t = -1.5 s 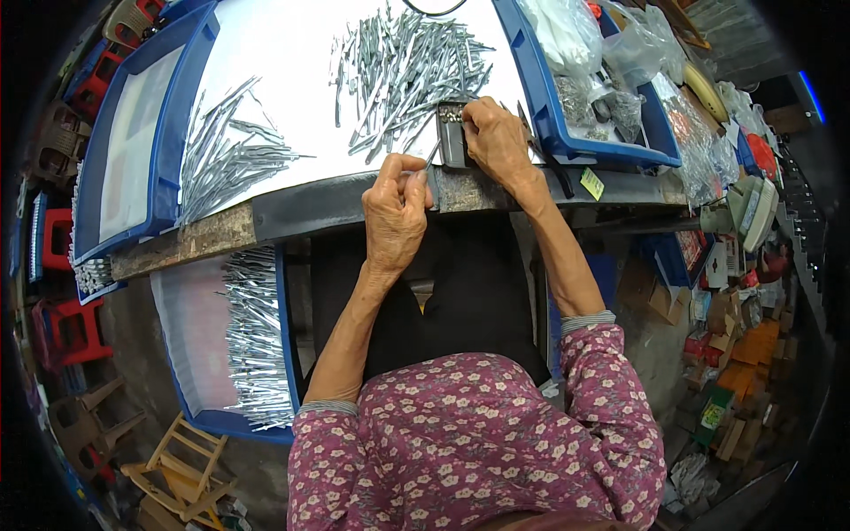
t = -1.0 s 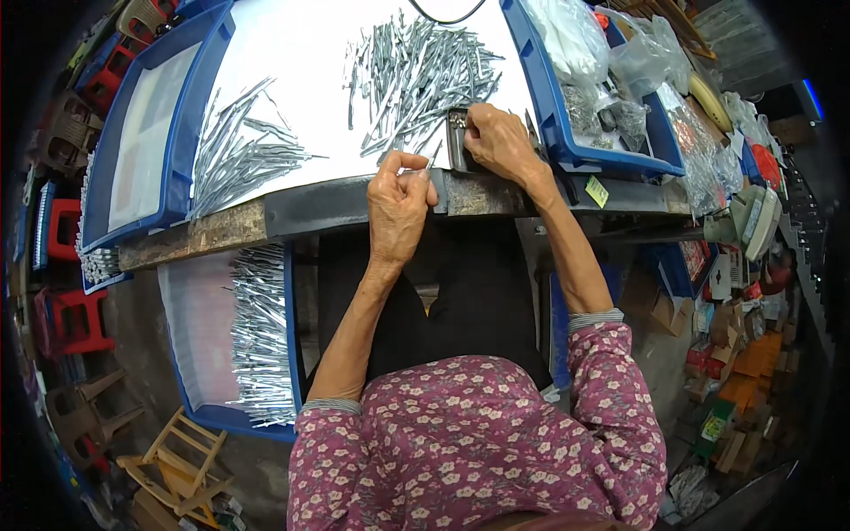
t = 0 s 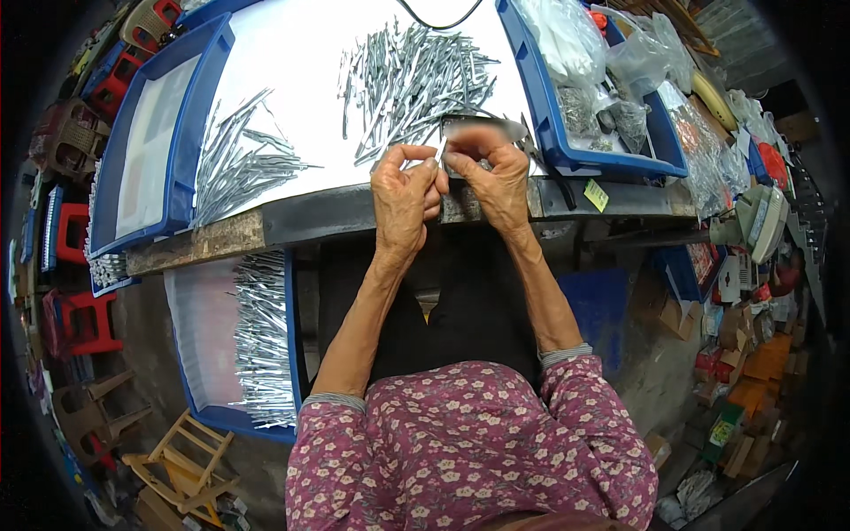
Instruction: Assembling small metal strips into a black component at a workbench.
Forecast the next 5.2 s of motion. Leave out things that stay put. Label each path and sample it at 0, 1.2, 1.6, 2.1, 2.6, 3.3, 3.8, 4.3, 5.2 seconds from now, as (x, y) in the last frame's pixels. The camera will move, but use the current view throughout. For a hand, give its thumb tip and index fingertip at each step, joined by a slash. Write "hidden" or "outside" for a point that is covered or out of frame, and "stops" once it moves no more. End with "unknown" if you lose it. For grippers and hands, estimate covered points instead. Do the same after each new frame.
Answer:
thin silver metal strip: (440, 154) (456, 128) (457, 127) (445, 124) (437, 118) hidden hidden hidden hidden
left hand: (433, 162)/(432, 154) (449, 142)/(453, 142) (446, 138)/(448, 137) (435, 135)/(436, 135) (430, 130)/(431, 132) (382, 113)/(384, 113) (336, 103)/(339, 92) (275, 124)/(280, 116) (293, 96)/(291, 99)
right hand: (448, 158)/(453, 143) (466, 134)/(467, 124) (466, 127)/(467, 119) (449, 128)/(456, 112) (440, 124)/(445, 104) (425, 98)/(422, 82) (454, 142)/(450, 131) (496, 153)/(491, 141) (471, 153)/(476, 149)

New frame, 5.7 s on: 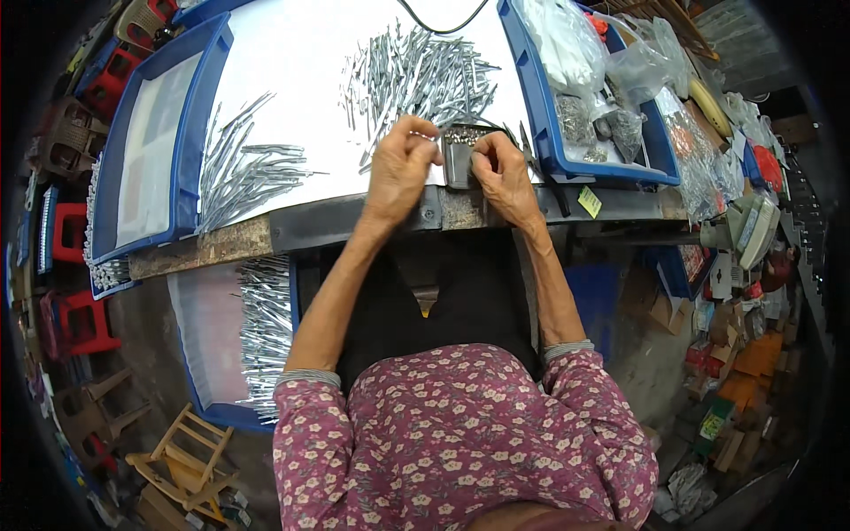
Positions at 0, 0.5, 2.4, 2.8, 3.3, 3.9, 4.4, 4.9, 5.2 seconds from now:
thin silver metal strip: (432, 138) (461, 136) (466, 151) (461, 153) (463, 159) (459, 161) (453, 161) stops
left hand: (429, 143)/(435, 135) (455, 156)/(455, 147) (450, 166)/(452, 164) (450, 166)/(453, 163) (448, 166)/(449, 168) (452, 178)/(451, 175) (444, 175)/(447, 167) (446, 173)/(449, 169) (449, 168)/(449, 162)
right hand: (478, 155)/(480, 154) (480, 158)/(475, 152) (470, 158)/(480, 151) (465, 156)/(472, 150) (476, 154)/(476, 143) (495, 143)/(492, 137) (482, 152)/(484, 148) (482, 146)/(487, 141) (483, 142)/(486, 141)

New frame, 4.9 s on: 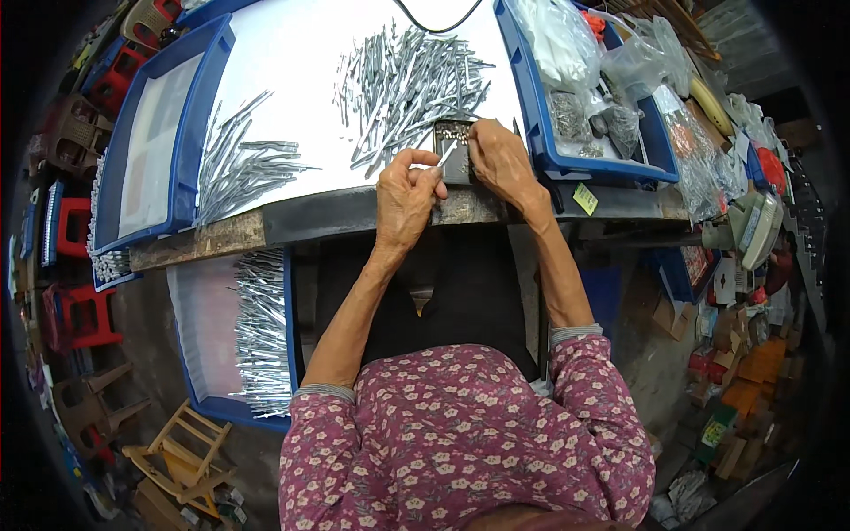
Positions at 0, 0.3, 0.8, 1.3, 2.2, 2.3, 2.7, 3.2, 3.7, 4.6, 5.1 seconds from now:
thin silver metal strip: (445, 155) (443, 151) (445, 148) (444, 146) (447, 137) (449, 137) (454, 134) (444, 130) (448, 128) (373, 121) hidden
left hand: (436, 169)/(439, 165) (438, 163)/(439, 157) (439, 156)/(441, 151) (438, 154)/(440, 150) (436, 150)/(441, 146) (437, 150)/(443, 147) (443, 146)/(447, 142) (440, 145)/(443, 140) (438, 143)/(440, 139) (380, 131)/(383, 120) (357, 114)/(357, 100)
right hand: (474, 142)/(479, 137) (475, 138)/(478, 138) (452, 152)/(454, 144) (450, 152)/(452, 148) (455, 143)/(463, 124) (457, 143)/(463, 124) (460, 138)/(460, 129) (460, 130)/(451, 128) (449, 134)/(456, 120) (471, 136)/(468, 124) (472, 152)/(471, 140)

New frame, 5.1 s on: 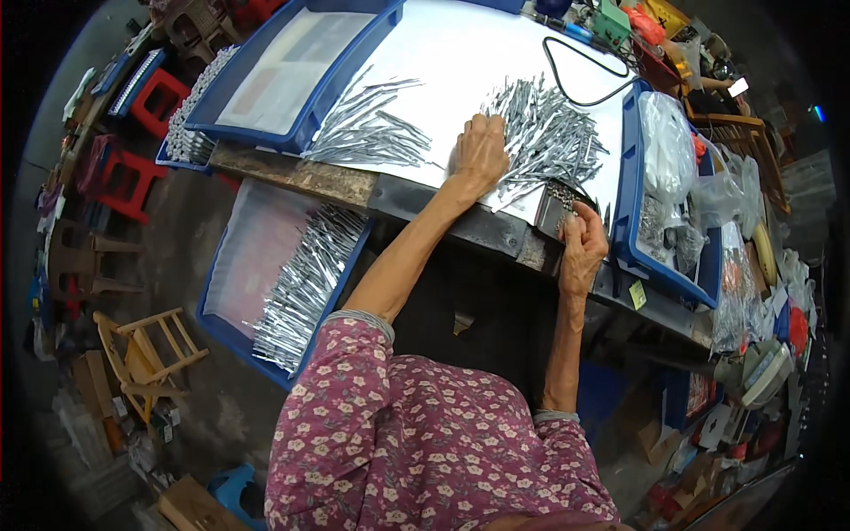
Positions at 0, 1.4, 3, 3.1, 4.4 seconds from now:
thin silver metal strip: hidden (452, 103) (449, 126) stops
left hand: (490, 140)/(493, 128) (437, 115)/(439, 107) (556, 203)/(558, 195) (559, 203)/(560, 194) (561, 204)/(566, 200)

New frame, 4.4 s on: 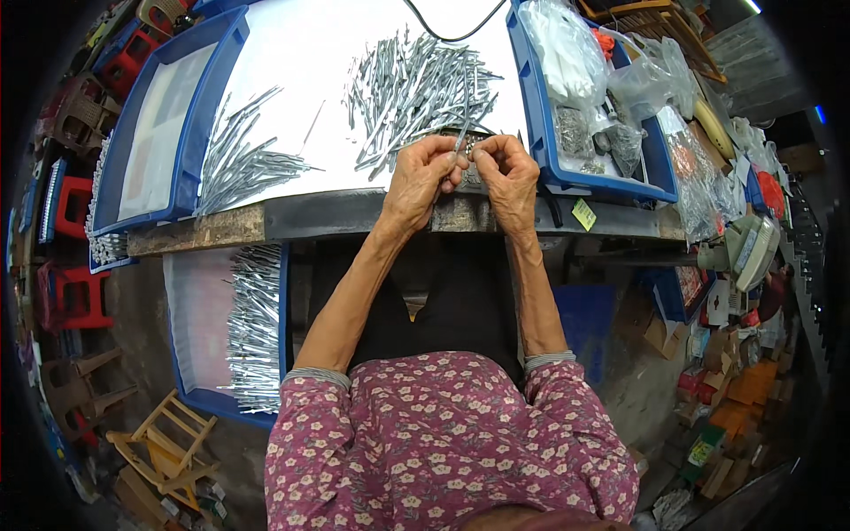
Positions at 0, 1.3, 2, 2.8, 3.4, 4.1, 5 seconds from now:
thin silver metal strip: (461, 138) (460, 151) (463, 150) (432, 150) (436, 152) (439, 144) (447, 143)
left hand: (458, 154)/(463, 146) (455, 165)/(454, 159) (447, 162)/(446, 158) (424, 161)/(428, 161) (428, 163)/(432, 161) (433, 158)/(434, 150) (436, 158)/(441, 150)
right hand: (478, 152)/(479, 150) (467, 159)/(471, 155) (468, 157)/(475, 149) (463, 145)/(464, 140) (461, 149)/(466, 146) (461, 148)/(464, 147) (452, 152)/(461, 144)

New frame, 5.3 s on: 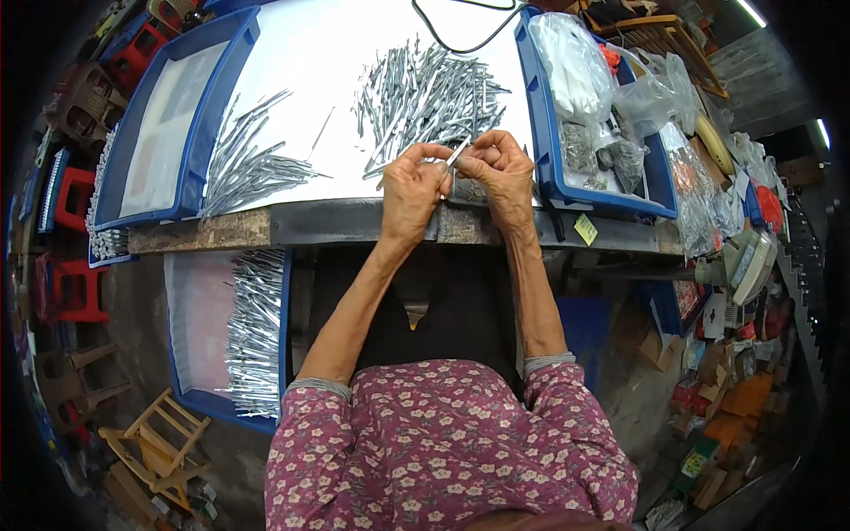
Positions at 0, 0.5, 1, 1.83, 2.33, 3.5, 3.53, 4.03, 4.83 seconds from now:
thin silver metal strip: (323, 129) (323, 129) (323, 129) (323, 129) (323, 129) hidden hidden (340, 103) (458, 164)
left hand: (446, 167)/(452, 161) (443, 156)/(449, 152) (442, 151)/(447, 146) (442, 157)/(445, 152) (445, 165)/(452, 162) (326, 127)/(323, 113) (325, 127)/(323, 113) (332, 120)/(331, 104) (453, 177)/(458, 172)
right hand: (464, 158)/(476, 144) (463, 151)/(468, 134) (461, 146)/(459, 139) (464, 147)/(465, 135) (464, 145)/(467, 128) (487, 166)/(484, 159) (484, 168)/(481, 161) (466, 172)/(470, 166) (479, 167)/(482, 164)

